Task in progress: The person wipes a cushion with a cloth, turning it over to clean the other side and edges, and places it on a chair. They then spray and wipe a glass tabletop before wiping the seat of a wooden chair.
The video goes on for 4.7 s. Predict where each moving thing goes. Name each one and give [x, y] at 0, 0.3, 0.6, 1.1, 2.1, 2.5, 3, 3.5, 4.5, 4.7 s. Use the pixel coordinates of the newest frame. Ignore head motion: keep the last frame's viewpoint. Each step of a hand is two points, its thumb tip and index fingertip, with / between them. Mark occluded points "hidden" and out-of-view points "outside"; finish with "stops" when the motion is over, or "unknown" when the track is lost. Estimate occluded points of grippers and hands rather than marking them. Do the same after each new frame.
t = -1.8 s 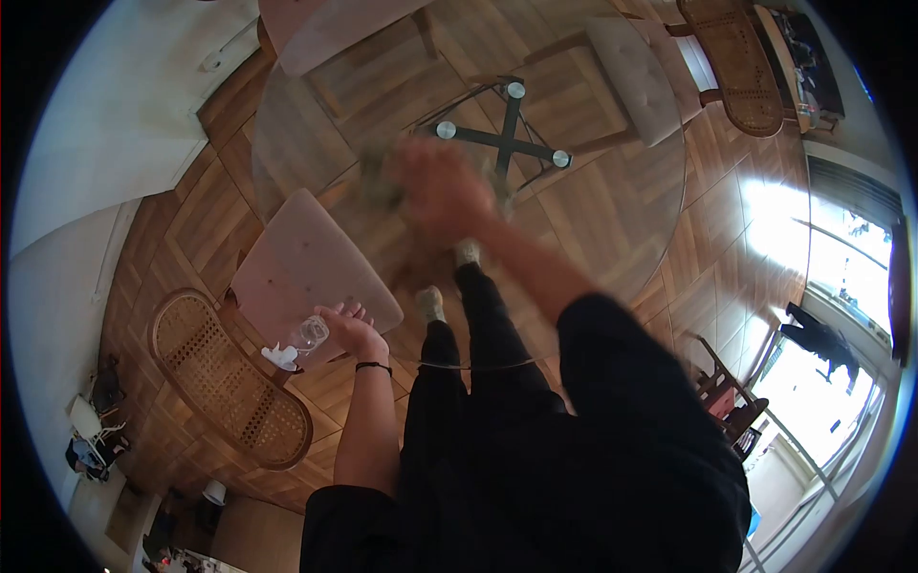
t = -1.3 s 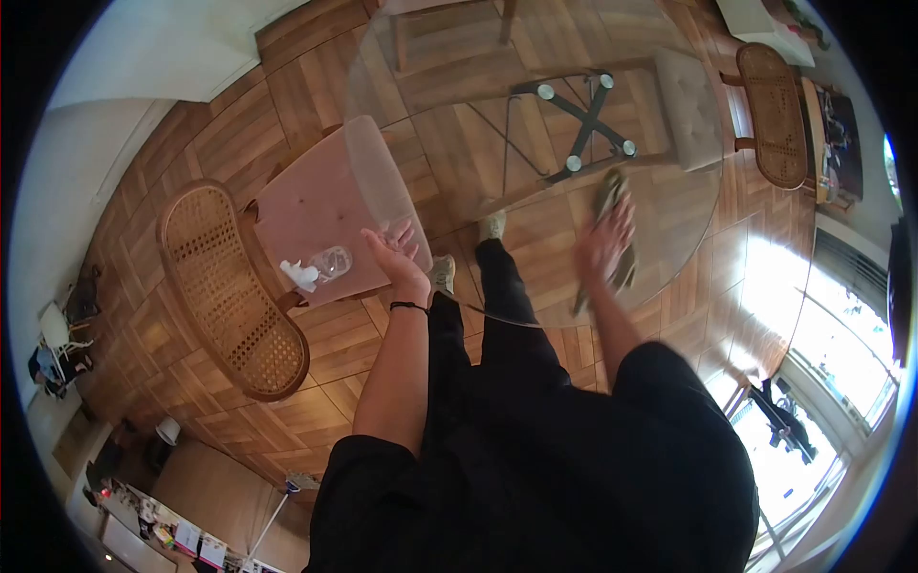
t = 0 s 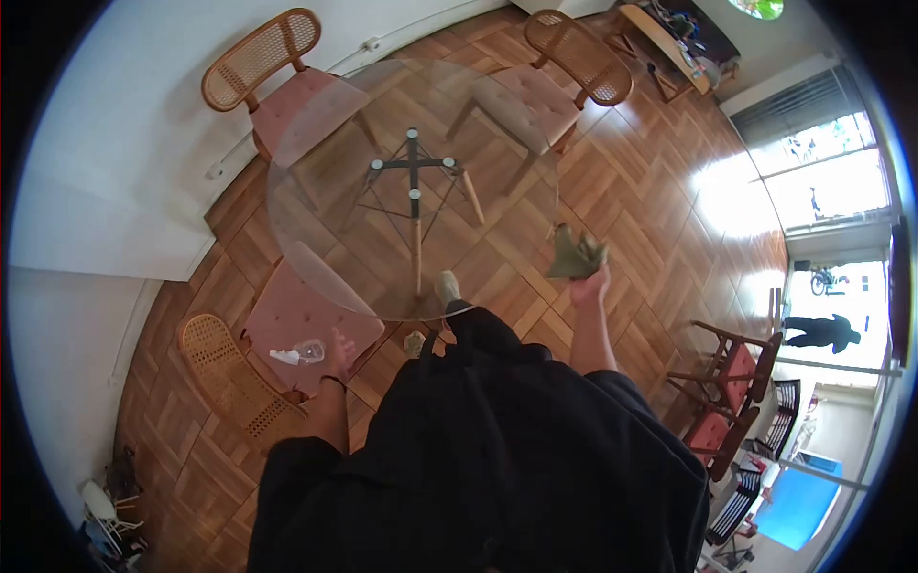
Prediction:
olive green cloth: [575, 255] [600, 186] [552, 182] [544, 114] [539, 235] [505, 93] [295, 122] [379, 334] [542, 84] [552, 93]
left hand: [331, 327]/[345, 334] [336, 319]/[354, 325] [388, 375]/[395, 387] [444, 354]/[438, 370] [377, 394]/[384, 404] [419, 325]/[420, 329] [506, 366]/[505, 396] [495, 374]/[491, 405] [504, 311]/[479, 338] [506, 322]/[479, 349]
right hand: [606, 259]/[594, 249] [588, 206]/[586, 197] [522, 224]/[520, 202] [534, 118]/[535, 126] [544, 228]/[536, 236] [493, 81]/[504, 89] [297, 110]/[299, 111] [428, 329]/[425, 319] [537, 100]/[535, 96] [538, 127]/[536, 117]

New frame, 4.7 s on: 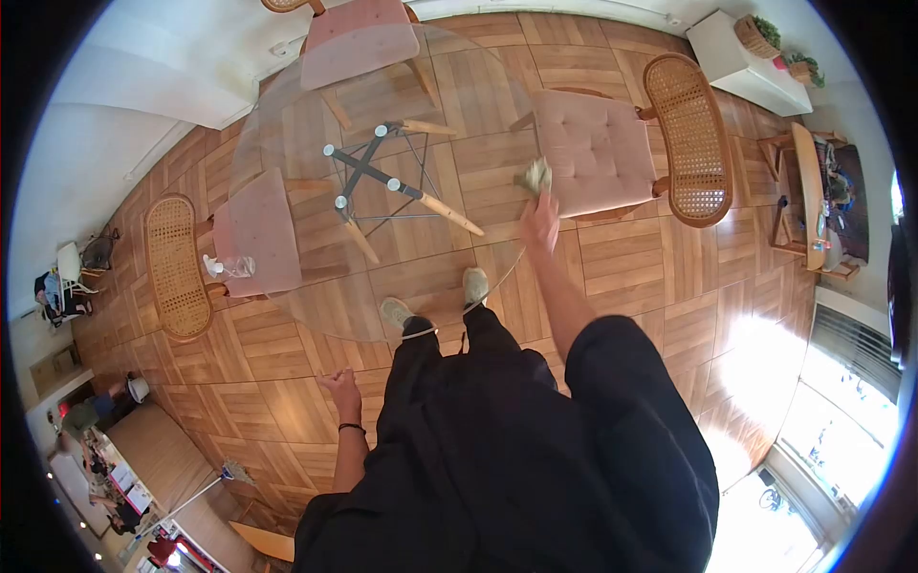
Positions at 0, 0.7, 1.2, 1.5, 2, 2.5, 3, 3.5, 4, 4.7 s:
olive green cloth: [536, 178] [538, 162] [464, 303] [393, 336] [210, 52] [543, 315] [578, 266] [483, 210] stops
clear spray bottle with white trigger: [231, 266] [231, 266] [231, 266] [231, 266] [231, 267] [211, 296] [287, 413] [515, 419] [666, 364] [657, 261]
left hand: [348, 368]/[319, 370] [344, 395]/[326, 401] [234, 318]/[233, 326] [209, 270]/[198, 284] [219, 266]/[218, 274] [203, 306]/[205, 305] [247, 449]/[244, 431] [477, 449]/[460, 412] [690, 403]/[666, 368] [672, 249]/[656, 241]
right hand: [533, 198]/[542, 184] [543, 168]/[545, 169] [472, 298]/[464, 301] [400, 335]/[394, 336] [183, 116]/[181, 100] [576, 296]/[575, 296] [584, 267]/[591, 260] [611, 354]/[615, 319] [644, 404]/[688, 348] [610, 209]/[588, 188]

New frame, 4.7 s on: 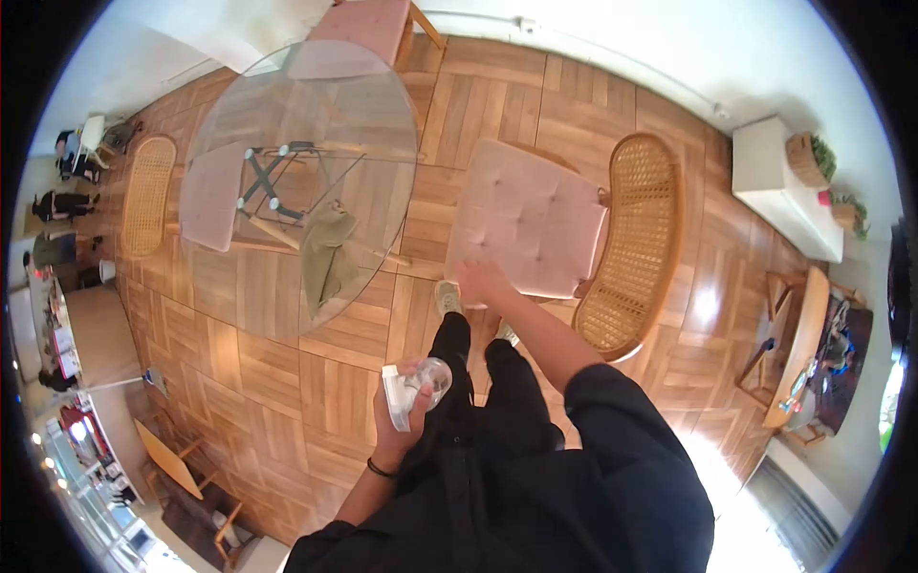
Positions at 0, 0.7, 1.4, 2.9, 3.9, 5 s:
olive green cloth: [327, 255] [327, 255] [327, 255] [327, 255] hidden [501, 270]
clear spray bottle with white trigger: [416, 388] [356, 324] [475, 307] [470, 345] [344, 147] [405, 209]
pink tufted seat cushion: [526, 222] [582, 200] [608, 239] [611, 233] [646, 224] [660, 251]
left hand: [426, 386]/[413, 368] [370, 319]/[364, 306] [487, 306]/[479, 291] [479, 330]/[469, 292] [359, 140]/[311, 130] [512, 297]/[510, 284]
right hand: [463, 300]/[455, 267] [518, 258]/[541, 251] [627, 270]/[683, 276] [626, 274]/[684, 272] [629, 280]/[656, 263] [639, 269]/[669, 256]

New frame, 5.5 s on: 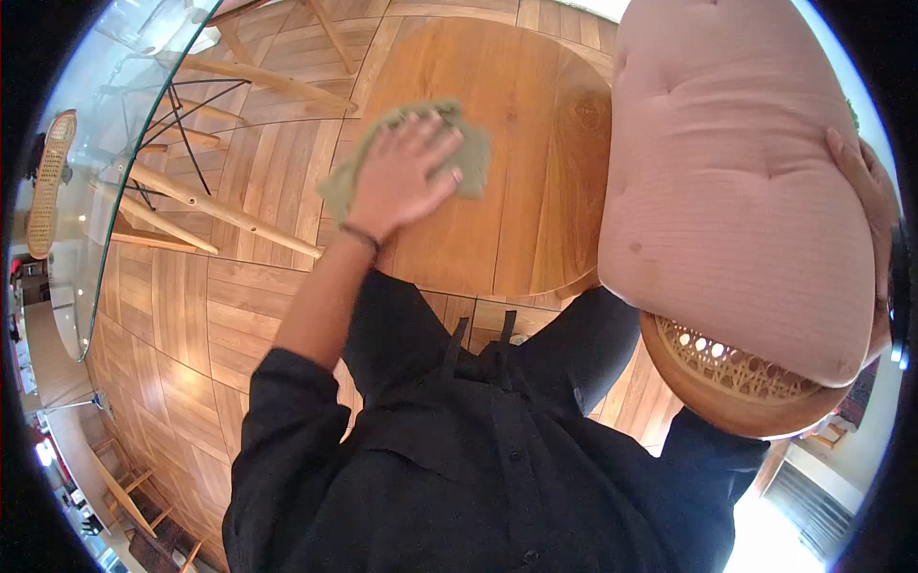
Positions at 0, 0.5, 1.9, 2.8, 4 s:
olive green cloth: [409, 158] [449, 254] [528, 260] [550, 169] [413, 185]
pink tufted seat cushion: [739, 186] [743, 198] stops
left hand: [454, 174]/[454, 132] [495, 309]/[513, 275] [550, 319]/[586, 297] [582, 213]/[600, 197] [419, 225]/[421, 183]
right hand: [816, 113]/[818, 111] [832, 126]/[825, 123] [843, 137]/[833, 138] [844, 131]/[843, 139] [834, 107]/[831, 115]

